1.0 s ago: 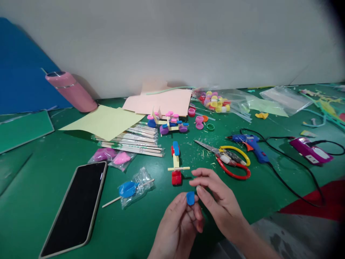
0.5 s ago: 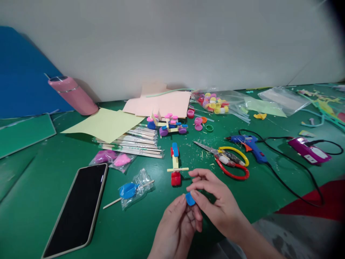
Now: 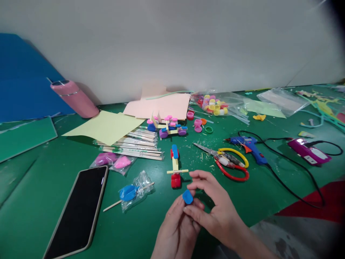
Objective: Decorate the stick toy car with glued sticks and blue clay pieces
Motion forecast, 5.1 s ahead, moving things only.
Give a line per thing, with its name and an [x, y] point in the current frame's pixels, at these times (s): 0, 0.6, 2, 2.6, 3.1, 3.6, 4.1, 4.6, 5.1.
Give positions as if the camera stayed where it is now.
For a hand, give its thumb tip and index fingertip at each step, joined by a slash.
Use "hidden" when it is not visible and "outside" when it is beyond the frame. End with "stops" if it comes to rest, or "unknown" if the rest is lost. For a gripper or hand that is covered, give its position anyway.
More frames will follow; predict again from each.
small blue clay piece: [188, 197] [191, 202] [192, 205] stops
left hand: [185, 197]/[193, 196] [194, 203]/[198, 204] [195, 203]/[199, 211] [195, 203]/[198, 202] [195, 206]/[198, 207] [194, 206]/[196, 210] [195, 203]/[197, 206] [196, 205]/[199, 207] [200, 205]/[201, 210]
right hand: [189, 208]/[187, 190] [196, 208]/[187, 197] [195, 214]/[187, 201] [201, 218]/[188, 204] [203, 219]/[188, 203] [200, 219]/[185, 204] [193, 217]/[185, 203] stops

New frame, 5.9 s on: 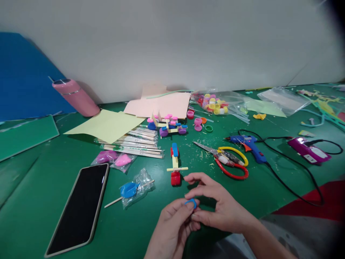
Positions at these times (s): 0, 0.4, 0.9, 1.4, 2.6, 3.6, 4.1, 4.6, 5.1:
small blue clay piece: [192, 203] [194, 206] [188, 199] [191, 202] [186, 207] [189, 204] [185, 207] [188, 197] [187, 195]
left hand: [196, 201]/[199, 204] [194, 205]/[197, 209] [186, 198]/[193, 199] [189, 202]/[195, 200] [185, 204]/[187, 211] [183, 201]/[187, 206] [183, 197]/[187, 204] [182, 190]/[187, 194] [186, 188]/[191, 195]
right hand: [193, 217]/[185, 201] [193, 217]/[186, 206] [194, 206]/[186, 191] [195, 196]/[192, 197] [187, 217]/[180, 202] [187, 214]/[184, 197] [193, 215]/[185, 192] [192, 205]/[191, 197] [194, 195]/[189, 187]

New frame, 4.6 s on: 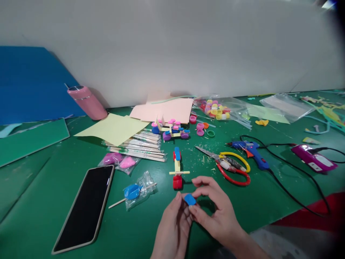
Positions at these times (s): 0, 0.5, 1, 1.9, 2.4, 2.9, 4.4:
small blue clay piece: [190, 200] [188, 198] [186, 197] [188, 197] [188, 198] [186, 192] [186, 200]
right hand: [194, 209]/[192, 200] [195, 199]/[191, 190] [191, 194]/[188, 191] [192, 192]/[187, 192] [192, 192]/[186, 191] [194, 193]/[193, 191] [192, 198]/[185, 194]

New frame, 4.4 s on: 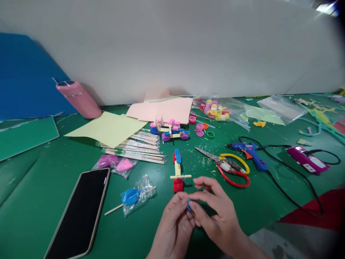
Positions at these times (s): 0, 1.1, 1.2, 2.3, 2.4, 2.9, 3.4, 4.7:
left hand: [188, 198]/[189, 200] [188, 199]/[190, 203] [188, 198]/[189, 202] [190, 199]/[190, 203] [191, 199]/[190, 202] [191, 197]/[194, 199] [192, 198]/[195, 203] [189, 197]/[194, 202]
right hand: [195, 203]/[188, 199] [196, 204]/[189, 204] [196, 204]/[189, 204] [196, 205]/[190, 204] [196, 204]/[190, 203] [197, 204]/[187, 197] [195, 201]/[188, 193] [200, 196]/[189, 195]

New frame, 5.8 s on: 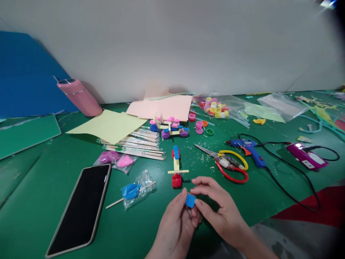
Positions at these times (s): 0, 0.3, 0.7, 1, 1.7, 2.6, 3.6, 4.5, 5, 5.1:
small blue clay piece: [190, 201] [192, 203] [195, 206] [199, 201] [198, 196] [191, 194] stops
left hand: [189, 190]/[193, 203] [188, 190]/[194, 207] [194, 191]/[199, 207] [199, 198]/[202, 208] [204, 198]/[205, 194] [189, 193]/[192, 195] [187, 191]/[191, 194] [187, 190]/[192, 192] [186, 191]/[191, 193] [186, 193]/[192, 193]
right hand: [198, 201]/[190, 195] [199, 202]/[191, 197] [201, 206]/[195, 200] [203, 205]/[197, 198] [204, 198]/[198, 192] [198, 199]/[193, 191] [194, 200]/[189, 196] [194, 199]/[189, 196] [195, 200]/[189, 199] [196, 201]/[190, 198]

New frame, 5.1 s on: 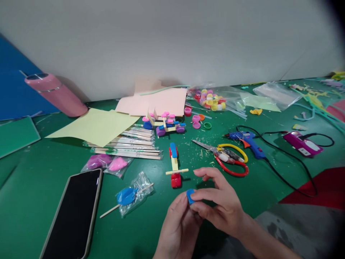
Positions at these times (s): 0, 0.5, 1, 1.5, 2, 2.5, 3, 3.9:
small blue clay piece: [191, 196] [190, 193] [190, 198] [191, 198] [191, 198] [190, 198] [196, 211] [195, 214]
left hand: [187, 194]/[193, 193] [186, 196]/[190, 188] [188, 196]/[192, 190] [189, 198]/[193, 191] [188, 198]/[193, 192] [186, 198]/[189, 190] [193, 208]/[193, 188] [192, 204]/[198, 204]
right hand: [198, 203]/[192, 200] [197, 199]/[190, 195] [198, 203]/[190, 202] [196, 206]/[191, 202] [198, 204]/[192, 203] [197, 207]/[192, 196] [202, 206]/[193, 202] [198, 208]/[190, 207]

